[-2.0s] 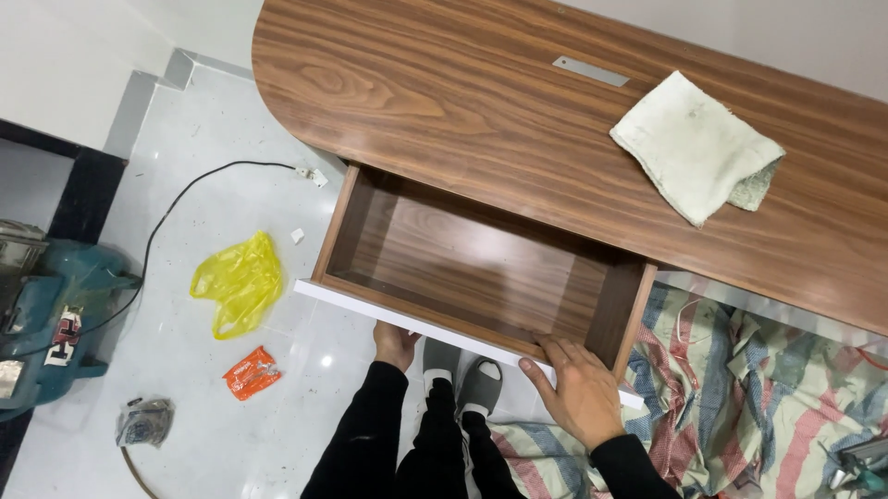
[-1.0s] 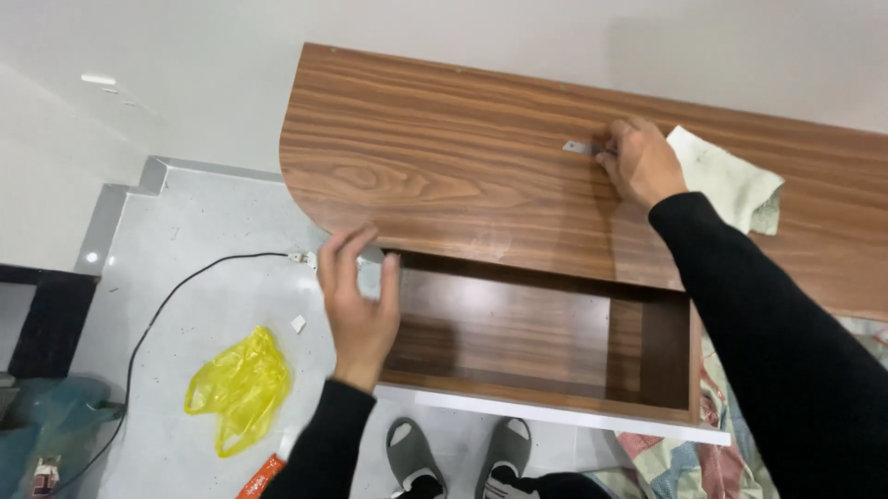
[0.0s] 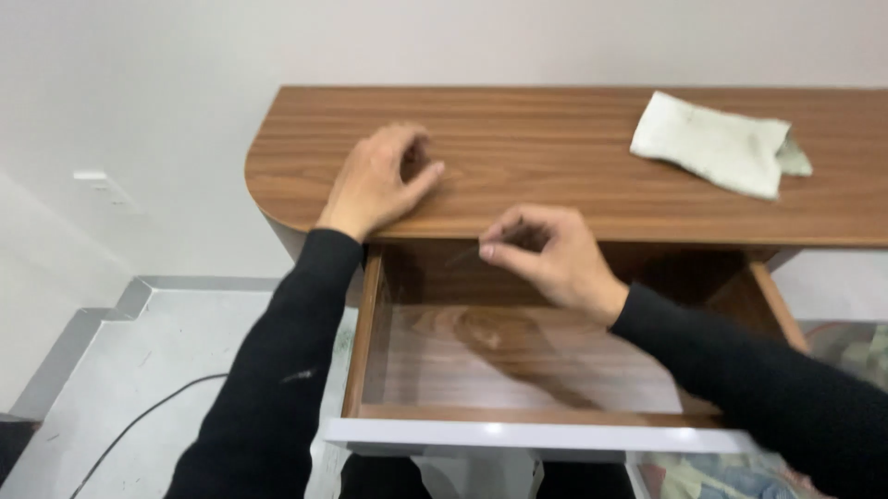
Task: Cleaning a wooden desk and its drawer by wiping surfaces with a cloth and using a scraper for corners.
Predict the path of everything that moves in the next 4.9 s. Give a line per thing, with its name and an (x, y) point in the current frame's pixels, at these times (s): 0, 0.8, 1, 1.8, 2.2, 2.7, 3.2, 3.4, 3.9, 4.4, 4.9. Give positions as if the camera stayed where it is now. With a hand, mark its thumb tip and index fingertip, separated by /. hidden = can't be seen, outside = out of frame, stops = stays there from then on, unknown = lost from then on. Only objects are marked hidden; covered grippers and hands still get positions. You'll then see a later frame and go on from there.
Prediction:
flat metal scraper blade: (469, 254) (490, 331) (472, 325) (406, 301) (408, 323) (392, 328) (410, 334) (395, 354) (395, 354) (433, 344) (480, 340)
left hand: (437, 165)/(427, 137) (424, 282)/(428, 261) (376, 314)/(368, 296) (376, 284)/(394, 270) (372, 292)/(390, 267) (375, 283)/(384, 271) (377, 284)/(387, 273) (378, 283)/(387, 274) (381, 285)/(388, 275) (391, 287)/(388, 273) (392, 292)/(387, 272)
right hand: (484, 250)/(485, 232) (502, 327)/(493, 324) (466, 299)/(468, 293) (418, 308)/(430, 300) (425, 316)/(431, 317) (404, 324)/(402, 324) (419, 324)/(427, 326) (406, 350)/(412, 342) (397, 341)/(408, 340) (427, 341)/(442, 334) (494, 330)/(489, 329)

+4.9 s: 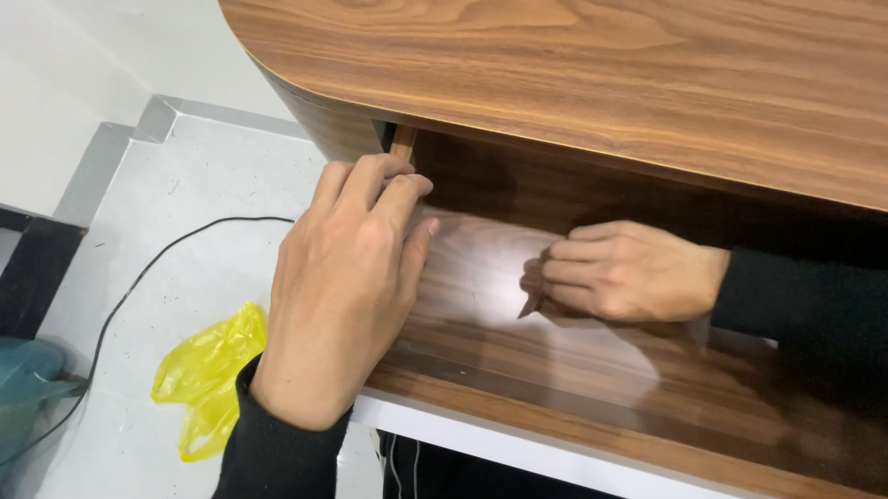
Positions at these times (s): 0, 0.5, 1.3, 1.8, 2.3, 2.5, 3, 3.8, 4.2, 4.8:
flat metal scraper blade: (534, 295) (539, 288) (547, 278) hidden hidden hidden hidden hidden (570, 360) (577, 287)
left hand: (426, 224)/(422, 190) (432, 244)/(426, 196) (436, 240)/(430, 192) (435, 246)/(428, 193) (430, 260)/(422, 193) (433, 258)/(422, 191) (431, 254)/(423, 195) (427, 252)/(416, 193) (430, 250)/(421, 196) (436, 252)/(425, 193)
right hand: (557, 286)/(548, 280) (748, 269)/(770, 275) (570, 271)/(581, 274) (672, 267)/(685, 272) (813, 319)/(849, 320) (716, 313)/(755, 310) (693, 275)/(739, 273) (656, 293)/(664, 270) (565, 366)/(581, 351) (593, 295)/(603, 289)

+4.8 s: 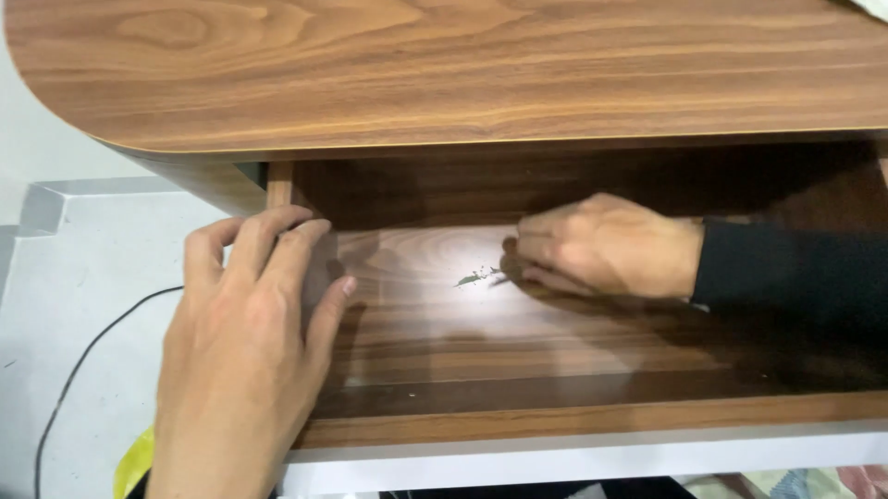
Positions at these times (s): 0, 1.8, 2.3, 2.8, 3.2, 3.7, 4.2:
flat metal scraper blade: (508, 274) (708, 363) (675, 354) (713, 342) (663, 263) (692, 285) (637, 258)
left hand: (344, 287)/(317, 229) (366, 281)/(353, 227) (515, 247)/(496, 233) (511, 248)/(494, 247) (506, 242)/(496, 248) (620, 251)/(646, 221) (625, 247)/(641, 243)
right hand: (524, 279)/(533, 270) (719, 351)/(731, 350) (684, 340)/(687, 341) (737, 339)/(749, 344) (683, 266)/(687, 266) (722, 281)/(697, 275) (704, 218)/(686, 191)

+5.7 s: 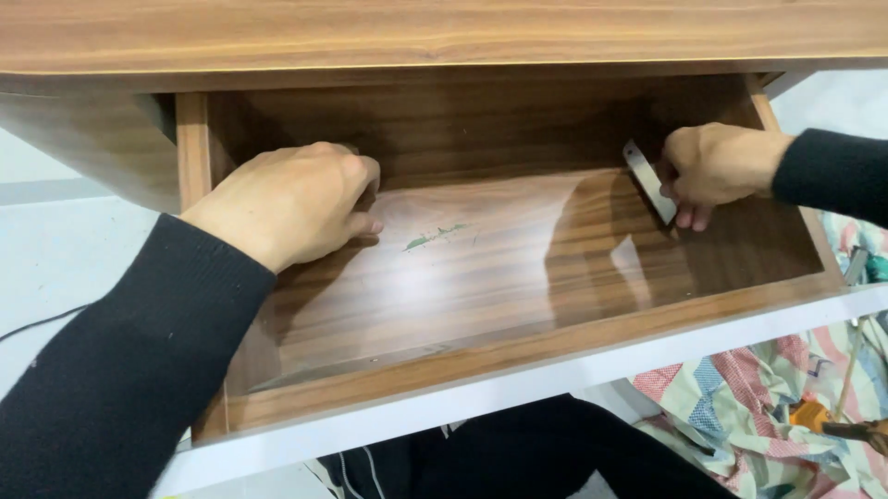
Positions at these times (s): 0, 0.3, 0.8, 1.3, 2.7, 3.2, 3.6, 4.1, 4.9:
flat metal scraper blade: (649, 182) (646, 179) (601, 207) (442, 207) (458, 214) (414, 239) (411, 238) (409, 239) outside
left hand: (374, 231)/(350, 211) (376, 219)/(353, 201) (376, 212)/(340, 205) (355, 243)/(341, 207) (390, 287)/(351, 229) (407, 271)/(358, 224) (415, 265)/(358, 229) (352, 207)/(247, 198) outside
right hand: (664, 189)/(667, 200) (665, 192)/(676, 214) (616, 208)/(621, 228) (467, 208)/(492, 231) (458, 222)/(481, 227) (413, 235)/(433, 239) (420, 239)/(432, 243) (429, 237)/(438, 247) outside

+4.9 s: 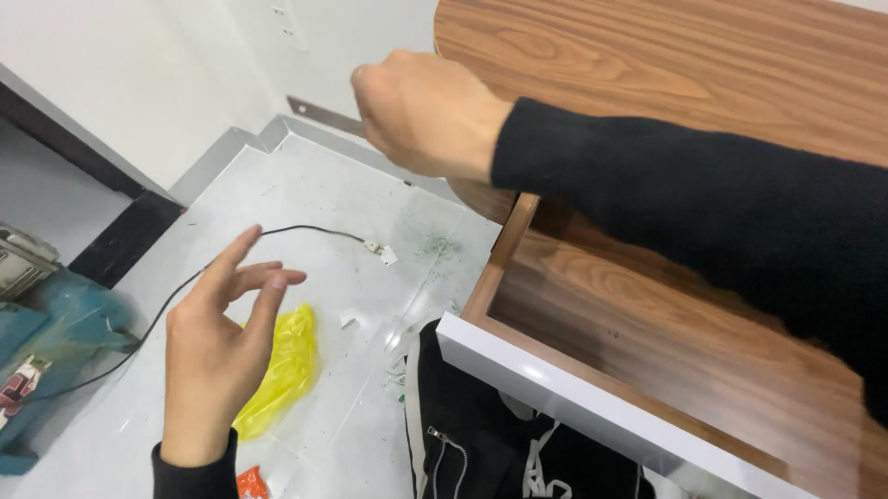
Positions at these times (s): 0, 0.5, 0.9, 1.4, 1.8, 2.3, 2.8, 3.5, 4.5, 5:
flat metal scraper blade: (337, 121) (684, 302) (611, 337) (631, 310) (628, 280) (625, 238) outside outside stops
white cleaning cloth: outside outside outside outside outside outside outside outside (727, 340) (591, 303)
left hand: (282, 277)/(260, 229) (628, 326)/(614, 275) (594, 358)/(577, 288) (664, 287)/(568, 216) unknown
right hand: (379, 102)/(397, 112) (720, 315)/(706, 328) (620, 330)/(631, 341) (640, 312)/(676, 320) (393, 161)/(398, 175) (656, 250)/(654, 265) outside outside (704, 392)/(705, 306) (581, 350)/(536, 339)

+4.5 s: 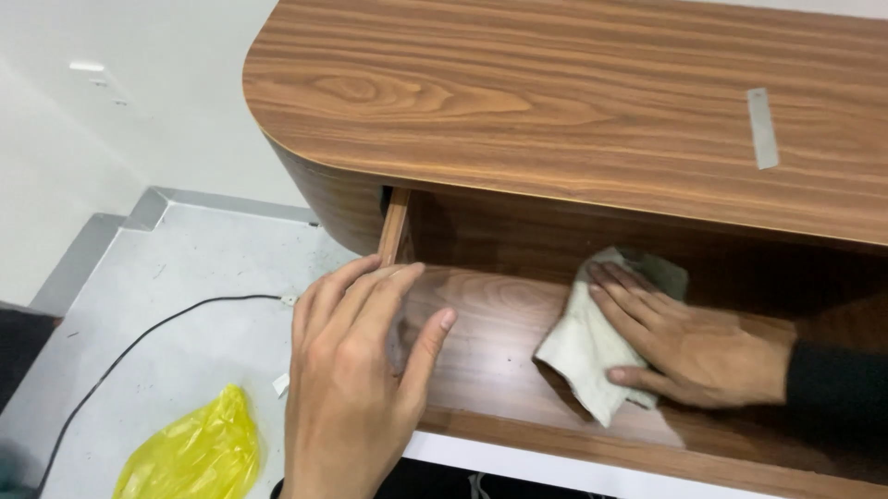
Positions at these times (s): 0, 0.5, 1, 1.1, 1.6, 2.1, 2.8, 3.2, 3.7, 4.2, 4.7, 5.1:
white cleaning cloth: (605, 334) (471, 339) (508, 351) (467, 340) (529, 357) (765, 436) (443, 288) (633, 312) (423, 261) (401, 294) (449, 210) (408, 371)
left hand: (445, 315)/(423, 270) (422, 302)/(414, 265) (417, 307)/(411, 270) (418, 308)/(412, 267) (424, 304)/(413, 259) (430, 307)/(417, 257) (419, 314)/(410, 268) (377, 294)/(399, 250) (323, 284)/(343, 241) (321, 312)/(347, 264) (256, 344)/(270, 298) (272, 383)/(319, 325)
right hand: (612, 376)/(593, 293) (485, 378)/(442, 378) (539, 406)/(476, 397) (481, 376)/(432, 357) (585, 417)/(502, 410) (747, 451)/(750, 432) (454, 278)/(437, 262) (637, 315)/(674, 320) (414, 246)/(391, 280) (372, 313)/(358, 330) (449, 200)/(422, 220) (429, 381)/(449, 397)

